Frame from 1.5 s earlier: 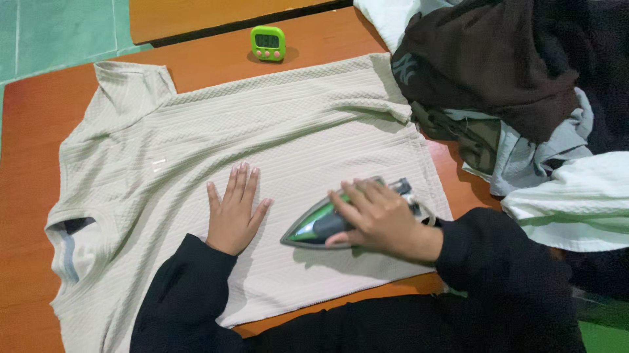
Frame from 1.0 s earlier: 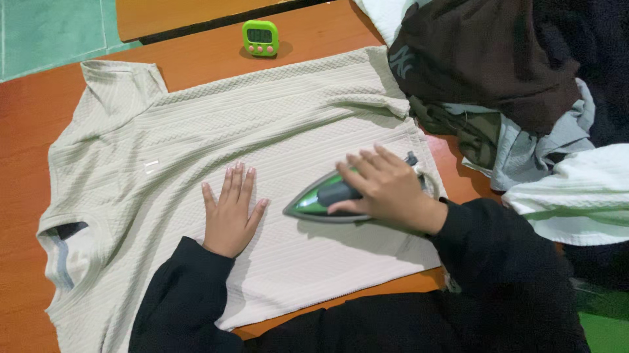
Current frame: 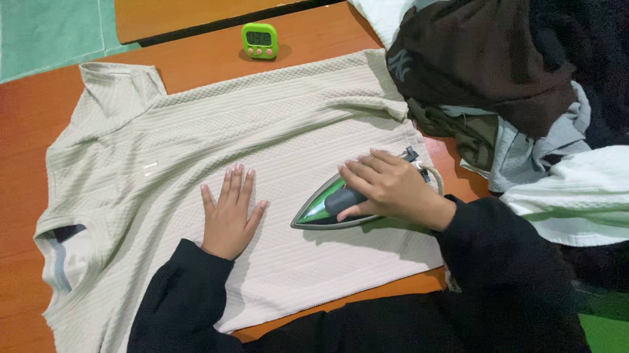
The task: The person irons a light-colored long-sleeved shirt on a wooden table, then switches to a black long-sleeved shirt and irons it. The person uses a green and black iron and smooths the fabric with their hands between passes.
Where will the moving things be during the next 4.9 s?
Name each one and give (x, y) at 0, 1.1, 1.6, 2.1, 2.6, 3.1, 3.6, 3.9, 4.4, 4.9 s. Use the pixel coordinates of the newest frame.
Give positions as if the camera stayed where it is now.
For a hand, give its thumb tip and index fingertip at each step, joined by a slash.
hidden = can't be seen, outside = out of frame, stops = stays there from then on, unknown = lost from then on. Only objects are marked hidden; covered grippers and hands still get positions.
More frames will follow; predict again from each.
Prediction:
green and black iron: (358, 195) (343, 213) (362, 178) (345, 213) (364, 183) (348, 216) (362, 197) (350, 214) (346, 216) (352, 211)
right hand: (343, 222)/(347, 169) (327, 248)/(330, 193) (340, 198)/(352, 151) (330, 248)/(331, 196) (345, 206)/(357, 159) (333, 252)/(336, 199) (346, 223)/(345, 174) (339, 253)/(334, 201) (337, 250)/(328, 201) (337, 238)/(337, 190)

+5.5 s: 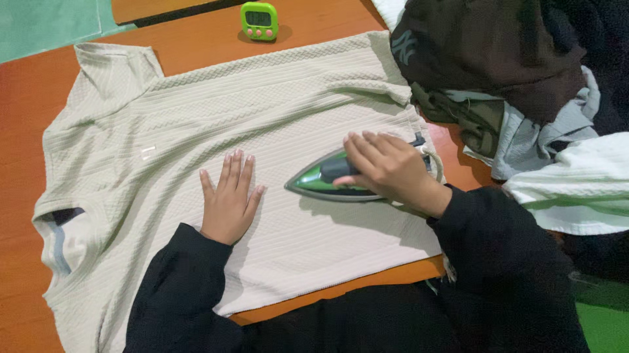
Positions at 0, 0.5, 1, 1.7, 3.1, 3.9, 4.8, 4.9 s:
green and black iron: (356, 173) (346, 204) (350, 183) (341, 229) (345, 216) (338, 228) (347, 204) (338, 209)
right hand: (337, 186)/(351, 144) (330, 236)/(334, 185) (332, 202)/(344, 159) (340, 273)/(334, 221) (339, 244)/(335, 200) (325, 275)/(293, 240) (321, 240)/(301, 199) (312, 246)/(291, 207)

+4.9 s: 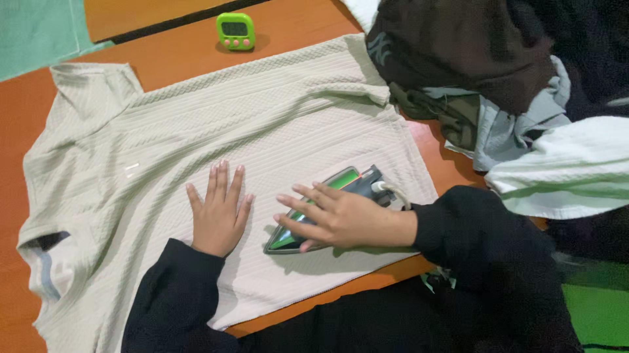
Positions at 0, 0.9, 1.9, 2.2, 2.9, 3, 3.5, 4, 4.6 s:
green and black iron: (325, 214) (342, 207) (402, 174) (375, 195) (330, 220) (330, 220) (330, 220) (330, 220) (343, 219)
cream ribbed shirt: (227, 179) (227, 179) (231, 181) (243, 177) (245, 178) (245, 178) (266, 176) (268, 169) (268, 169)
left hand: (249, 197)/(239, 167) (243, 233)/(230, 198) (261, 227)/(247, 191) (255, 230)/(241, 195) (213, 226)/(193, 196) (203, 225)/(179, 197) (221, 221)/(205, 188) (254, 222)/(246, 188) (243, 219)/(235, 185)
right hand: (301, 253)/(278, 215) (317, 241)/(295, 204) (392, 186)/(369, 164) (371, 219)/(348, 189) (341, 170)/(319, 147) (341, 156)/(322, 130) (372, 145)/(364, 110) (328, 214)/(315, 178) (322, 263)/(304, 219)

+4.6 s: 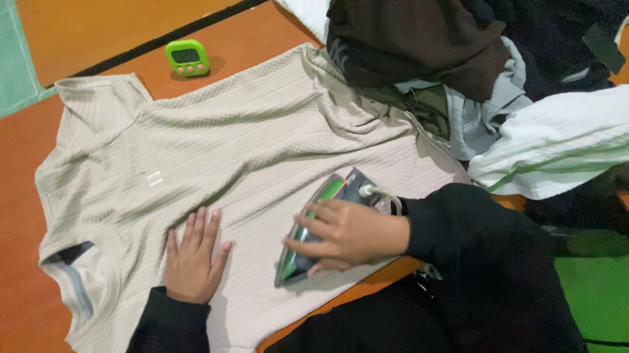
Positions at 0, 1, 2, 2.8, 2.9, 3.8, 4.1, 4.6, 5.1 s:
green and black iron: (325, 228) (318, 195) (297, 217) (293, 207) (289, 229) (284, 225) (286, 250) (301, 217) (309, 199)
left hand: (228, 244)/(214, 211) (231, 236)/(202, 210) (208, 227)/(167, 206) (219, 247)/(188, 220) (219, 247)/(187, 221) (217, 246)/(186, 221) (217, 246)/(186, 221) (220, 248)/(188, 223) (216, 251)/(198, 222)
right hand: (311, 276)/(287, 234) (309, 210)/(291, 172) (291, 239)/(269, 201) (289, 226)/(265, 189) (289, 259)/(258, 223) (282, 253)/(250, 218) (290, 288)/(252, 257) (297, 245)/(267, 210) (302, 216)/(277, 185)

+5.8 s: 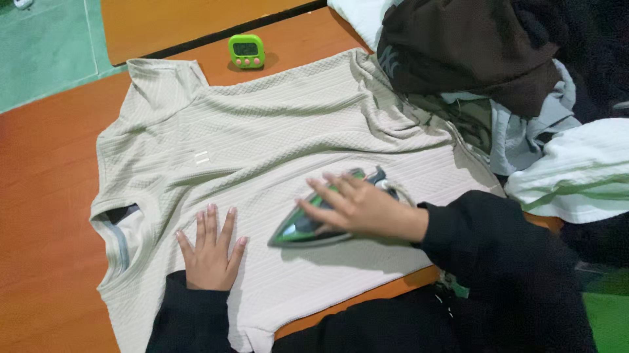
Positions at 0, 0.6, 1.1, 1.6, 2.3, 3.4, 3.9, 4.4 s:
green and black iron: (332, 212) (331, 240) (348, 211) (337, 212) (326, 218) (324, 205) (308, 249) (309, 213)
left hand: (243, 239)/(230, 210) (244, 238)/(230, 208) (248, 242)/(228, 212) (246, 245)/(229, 214) (247, 243)/(229, 212) (235, 251)/(207, 220) (236, 251)/(209, 220) (226, 265)/(198, 233)
right hand: (327, 225)/(300, 201) (324, 250)/(306, 237) (342, 232)/(329, 196) (325, 232)/(311, 195) (312, 241)/(295, 206) (309, 221)/(295, 188) (297, 282)/(271, 251) (296, 232)/(279, 198)

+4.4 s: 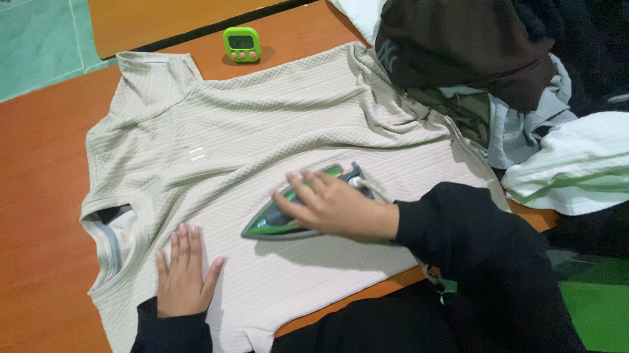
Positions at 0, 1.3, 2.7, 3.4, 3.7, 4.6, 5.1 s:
green and black iron: (305, 206) (275, 240) (239, 263) (314, 194) (330, 232) (375, 204) (374, 218)
cream ribbed shirt: (278, 180) (278, 180) (278, 180) (278, 180) (269, 189) (274, 185) (270, 190)
left hand: (222, 260)/(192, 228) (199, 267)/(160, 246) (167, 273)/(142, 249) (161, 271)/(130, 251) (168, 257)/(128, 252) (282, 220)/(272, 186) (269, 232)/(260, 198)
right hand: (292, 225)/(275, 191) (278, 270)/(244, 240) (240, 285)/(199, 277) (311, 213)/(288, 183) (333, 260)/(304, 233) (387, 214)/(355, 195) (375, 239)/(353, 208)

